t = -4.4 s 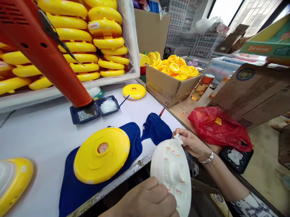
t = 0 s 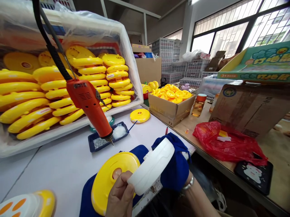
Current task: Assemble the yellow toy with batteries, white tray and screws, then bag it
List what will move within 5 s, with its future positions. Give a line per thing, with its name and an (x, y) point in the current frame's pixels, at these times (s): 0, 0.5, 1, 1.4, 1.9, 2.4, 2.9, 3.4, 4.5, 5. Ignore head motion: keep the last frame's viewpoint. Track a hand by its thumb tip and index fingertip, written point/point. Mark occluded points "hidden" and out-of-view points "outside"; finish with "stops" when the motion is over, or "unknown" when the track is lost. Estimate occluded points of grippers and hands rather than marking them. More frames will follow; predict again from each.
white round tray with orange dots: (152, 165) (152, 146) (146, 163) (160, 198) outside outside outside outside (115, 204) outside
small blue wiping cloth: hidden hidden (183, 150) (176, 158) stops
left hand: (136, 180)/(134, 185) (153, 172)/(148, 175) (135, 181)/(132, 186) outside outside outside outside outside outside outside

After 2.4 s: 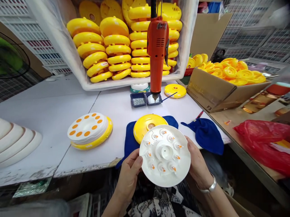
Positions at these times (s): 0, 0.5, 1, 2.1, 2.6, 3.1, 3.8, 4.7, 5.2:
white round tray with orange dots: (165, 156) (160, 156) (162, 151) (153, 138) (148, 147) (150, 145) (149, 148) (148, 156) (125, 126)
left hand: (143, 156)/(146, 149) (135, 149)/(142, 145) (139, 149)/(143, 145) (140, 153)/(141, 144) (127, 148)/(132, 143) (130, 149)/(131, 141) (127, 146)/(131, 141) (120, 154)/(127, 144) (119, 140)/(105, 128)
right hand: (187, 142)/(178, 137) (180, 140)/(173, 137) (182, 136)/(175, 133) (175, 136)/(171, 131) (169, 133)/(163, 131) (171, 133)/(162, 131) (171, 134)/(160, 132) (175, 140)/(160, 138) (189, 127)/(186, 125)

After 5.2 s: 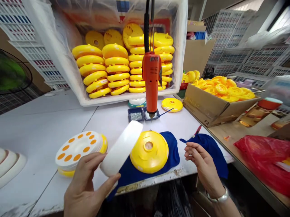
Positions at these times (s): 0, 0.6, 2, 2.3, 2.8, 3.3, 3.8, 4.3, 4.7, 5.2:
white round tray with orange dots: (121, 149) (109, 140) (114, 145) (116, 146) (118, 145) (130, 150) (149, 143) (150, 144) stops
thin blue brush: (166, 112) (165, 105) (148, 137) (150, 139) (170, 108) (164, 112) stops
left hand: (114, 167)/(100, 152) (91, 145)/(89, 142) (99, 155)/(93, 147) (102, 156)/(95, 146) (109, 160)/(101, 147) (124, 169)/(124, 152) (143, 158)/(150, 152) (134, 149)/(136, 135) (135, 137)/(138, 132) (135, 134)/(136, 129)
right hand: (190, 146)/(187, 143) (166, 102)/(164, 107) (159, 136)/(156, 142) (159, 139)/(156, 145) (177, 107)/(175, 110) (166, 109)/(166, 111) (184, 133)/(182, 129) (164, 133)/(161, 127) (163, 139)/(160, 131) (168, 141)/(165, 132)

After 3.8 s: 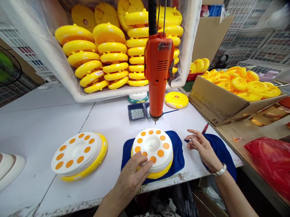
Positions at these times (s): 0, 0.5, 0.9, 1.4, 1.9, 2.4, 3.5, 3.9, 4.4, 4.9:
white round tray with orange dots: (152, 148) (153, 150) (154, 150) (153, 151) (153, 151) (153, 151) (89, 118) (89, 116) (92, 115) (92, 115)
yellow round toy base: (152, 159) (152, 159) (152, 159) (152, 159) (152, 159) (152, 159) (89, 129) (90, 124) (95, 121) (95, 121)
yellow toy base with white dotted tray: (79, 156) (79, 156) (79, 156) (79, 156) (79, 156) (79, 156) (79, 156) (79, 156) (79, 156) (81, 164)
left hand: (145, 168)/(154, 162) (135, 159)/(137, 142) (137, 142)/(139, 134) (136, 140)/(137, 132) (127, 143)/(136, 139) (128, 143)/(130, 137) (62, 127)/(74, 128) (75, 122)/(79, 124) (76, 128)/(78, 129) (57, 168)/(68, 162)
right hand: (191, 137)/(188, 131) (170, 139)/(166, 130) (168, 145)/(164, 134) (174, 147)/(170, 136) (171, 142)/(167, 133) (177, 150)/(173, 140) (110, 116)/(113, 112) (103, 114)/(105, 112) (110, 118)/(112, 114) (104, 151)/(102, 144)

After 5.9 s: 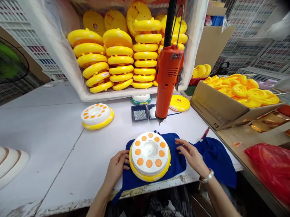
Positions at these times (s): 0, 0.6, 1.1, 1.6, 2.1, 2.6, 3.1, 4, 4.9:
small yellow round cap: hidden hidden (242, 87) (246, 89) (170, 144) (154, 149) (153, 148) (156, 149) (153, 150)
small yellow round cap: hidden hidden hidden hidden (200, 106) (160, 129) (166, 127) (177, 128) (177, 128)
right hand: (179, 147)/(175, 140) (213, 134)/(209, 128) (237, 86)/(241, 80) (234, 91)/(243, 91) (170, 155)/(165, 138) (152, 162)/(143, 144) (169, 132)/(168, 124) (153, 157)/(143, 144) (151, 157)/(143, 147)

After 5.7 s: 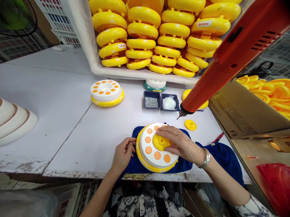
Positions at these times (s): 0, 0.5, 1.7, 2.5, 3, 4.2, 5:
right hand: (164, 149)/(157, 134) (160, 149)/(158, 136) (159, 153)/(157, 135) (162, 150)/(159, 132) stops

